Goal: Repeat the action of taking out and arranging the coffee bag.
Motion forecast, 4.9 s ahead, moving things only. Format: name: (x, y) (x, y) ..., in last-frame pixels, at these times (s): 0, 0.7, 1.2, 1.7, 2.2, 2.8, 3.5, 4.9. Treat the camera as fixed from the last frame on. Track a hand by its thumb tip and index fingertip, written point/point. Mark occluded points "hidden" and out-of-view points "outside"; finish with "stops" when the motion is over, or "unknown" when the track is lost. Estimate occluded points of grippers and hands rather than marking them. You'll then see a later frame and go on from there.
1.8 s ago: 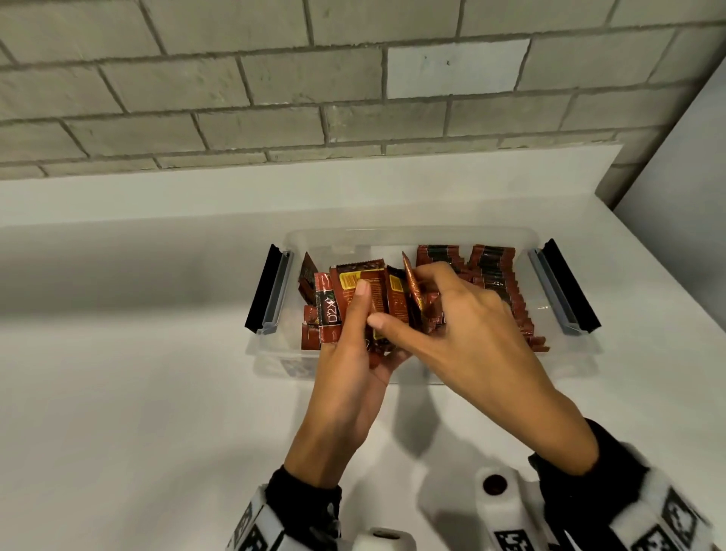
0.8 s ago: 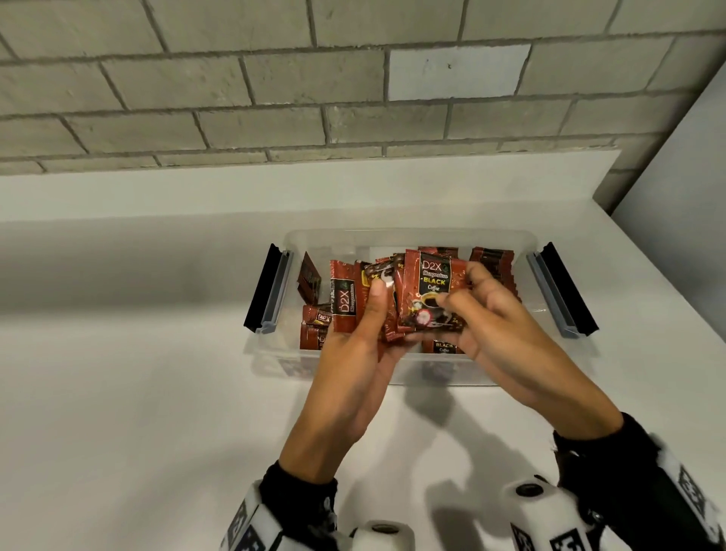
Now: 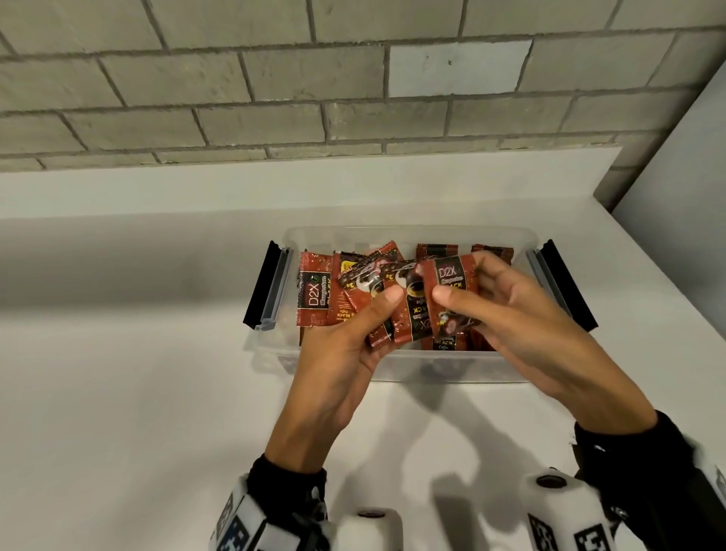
first bunch of red coffee sachets: (388, 295) (400, 297) (392, 307) (400, 289) (400, 298) (414, 291) (412, 300) (427, 300)
left hand: (401, 302)/(394, 274) (380, 285)/(380, 270) (416, 325)/(414, 288) (402, 303)/(391, 277) (386, 298)/(387, 282) (369, 286)/(375, 278) (379, 303)/(366, 276) (438, 327)/(434, 286)
right hand: (440, 294)/(435, 265) (444, 293)/(439, 256) (418, 292)/(389, 276) (451, 273)/(436, 266) (442, 282)/(424, 262) (463, 281)/(456, 246) (488, 310)/(474, 282) (440, 296)/(424, 260)

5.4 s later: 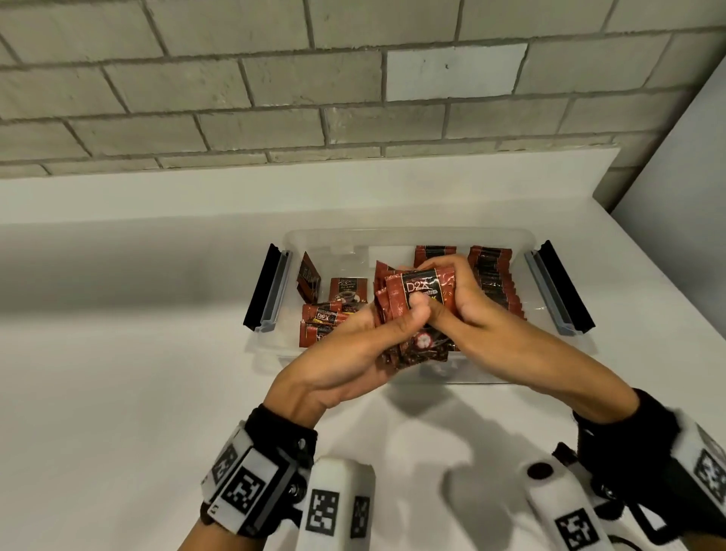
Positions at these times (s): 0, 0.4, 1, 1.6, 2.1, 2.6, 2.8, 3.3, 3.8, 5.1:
first bunch of red coffee sachets: (416, 309) (411, 317) (420, 318) (427, 301) (429, 291) (421, 277) (428, 276) (443, 297) (446, 306) (446, 310)
left hand: (429, 307)/(448, 298) (404, 282)/(446, 295) (446, 321)/(456, 312) (427, 311)/(421, 283) (437, 294)/(421, 265) (441, 309)/(426, 261) (445, 312)/(432, 260) (445, 324)/(432, 280) (386, 326)/(405, 309) (408, 346)/(441, 325)
right hand: (419, 295)/(410, 269) (418, 292)/(426, 245) (414, 370)/(399, 272) (421, 352)/(447, 218) (439, 252)/(433, 230) (434, 250)/(432, 224) (439, 259)/(444, 217) (446, 313)/(432, 288) (435, 350)/(432, 325) (485, 283)/(469, 279)

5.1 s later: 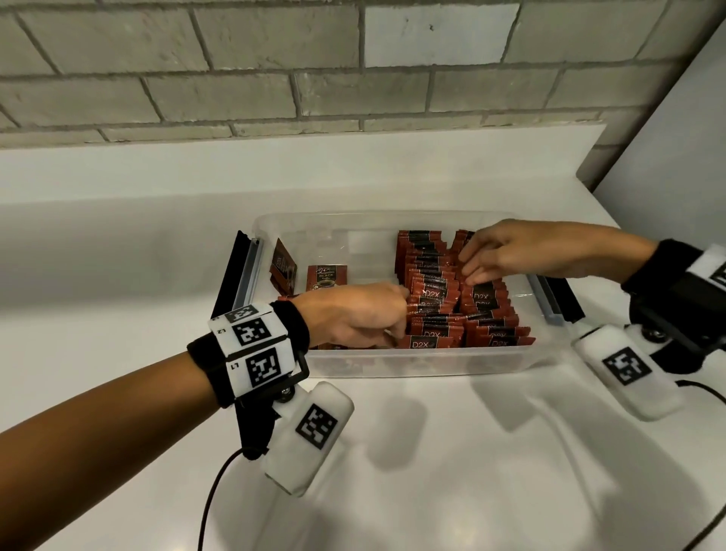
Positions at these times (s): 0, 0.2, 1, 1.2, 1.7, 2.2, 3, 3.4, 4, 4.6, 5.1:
second bunch of red coffee sachets: (350, 336) (350, 336) (350, 336) (350, 336) (350, 336) (350, 336) (350, 336) (350, 336) (350, 336) (350, 336) (269, 323)
left hand: (392, 339)/(427, 316) (392, 326)/(410, 299) (398, 297)/(430, 280) (397, 293)/(430, 278) (403, 292)/(437, 271) (391, 310)/(417, 289) (399, 328)/(414, 319) unknown
right hand: (472, 271)/(456, 267) (476, 262)/(456, 258) (464, 256)/(447, 240) (465, 255)/(450, 241) (458, 254)/(441, 233) (459, 264)/(442, 241) (474, 280)/(452, 278) (487, 316)/(449, 313) (480, 318)/(423, 322) (342, 314)/(355, 306) (329, 347)/(338, 341)

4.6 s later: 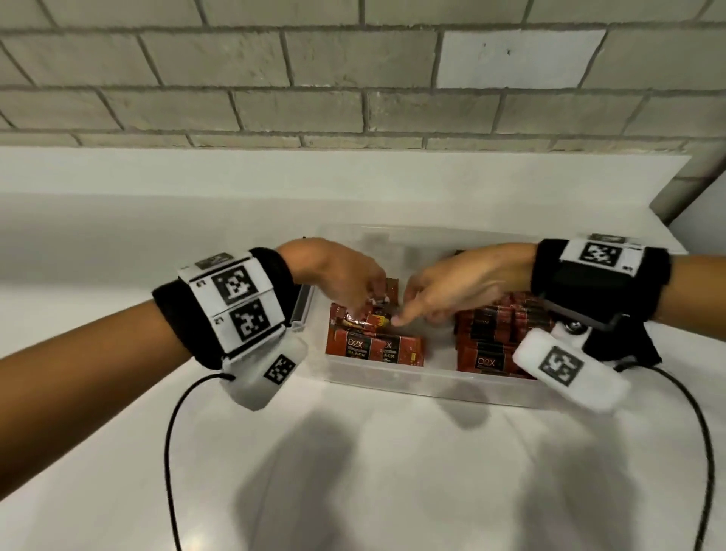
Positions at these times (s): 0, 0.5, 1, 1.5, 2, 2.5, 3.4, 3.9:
second bunch of red coffee sachets: (372, 335) (366, 332) (371, 328) (381, 268) (427, 287) (459, 332) (454, 360) (441, 355)
left hand: (366, 313)/(387, 290) (355, 340)/(366, 310) (358, 311)/(378, 288) (326, 204)/(320, 200) (401, 254)/(433, 237) (399, 281)/(404, 189) (436, 353)/(395, 269) (426, 349)/(437, 318)
right hand: (397, 328)/(406, 321) (380, 359)/(388, 354) (356, 354)/(363, 332) (390, 283)/(374, 276) (431, 308)/(409, 282) (457, 341)/(435, 314) (465, 367)/(428, 318) (487, 390)/(487, 304)

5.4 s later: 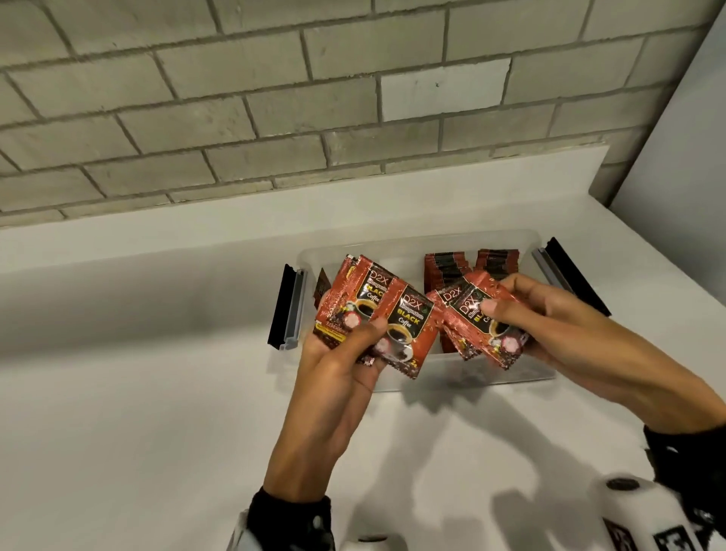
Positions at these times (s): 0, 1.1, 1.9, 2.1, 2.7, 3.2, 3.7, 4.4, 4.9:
second bunch of red coffee sachets: (417, 318) (419, 302) (464, 292) (448, 296) (449, 306) (438, 308) (434, 298) (444, 301) (387, 338)
left hand: (386, 320)/(372, 286) (379, 300)/(366, 272) (394, 309)/(391, 288) (396, 325)/(388, 291) (380, 316)/(348, 272) (405, 318)/(375, 291) (394, 308)/(382, 288) (396, 282)/(403, 262) (418, 373)/(434, 336)
right hand: (483, 304)/(478, 305) (473, 292)/(452, 285) (501, 282)/(473, 274) (505, 278)/(460, 269) (478, 281)/(459, 268) (483, 297)/(463, 287) (478, 290)/(457, 275) (466, 281)/(442, 257) (406, 330)/(386, 296)

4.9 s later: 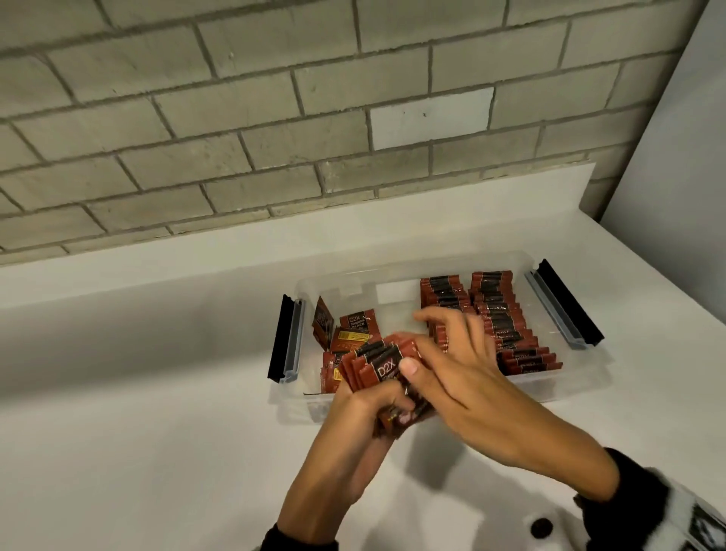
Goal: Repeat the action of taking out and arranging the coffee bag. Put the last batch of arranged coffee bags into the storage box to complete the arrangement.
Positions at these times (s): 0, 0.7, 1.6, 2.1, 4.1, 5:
second bunch of red coffee sachets: (383, 375) (397, 421) (390, 297) (399, 314) stops
small bunch of red coffee sachets: (323, 323) (323, 323) (323, 323) (323, 323) hidden (357, 293)
left hand: (415, 409)/(429, 370) (416, 520)/(392, 439) (393, 329)/(394, 326) (367, 349)/(382, 348) (352, 340)/(364, 324) (359, 294)/(356, 286)
right hand: (400, 370)/(382, 331) outside/(359, 434) (386, 310)/(374, 265) (410, 326)/(387, 293) (413, 283)/(387, 292) (446, 329)/(422, 311)

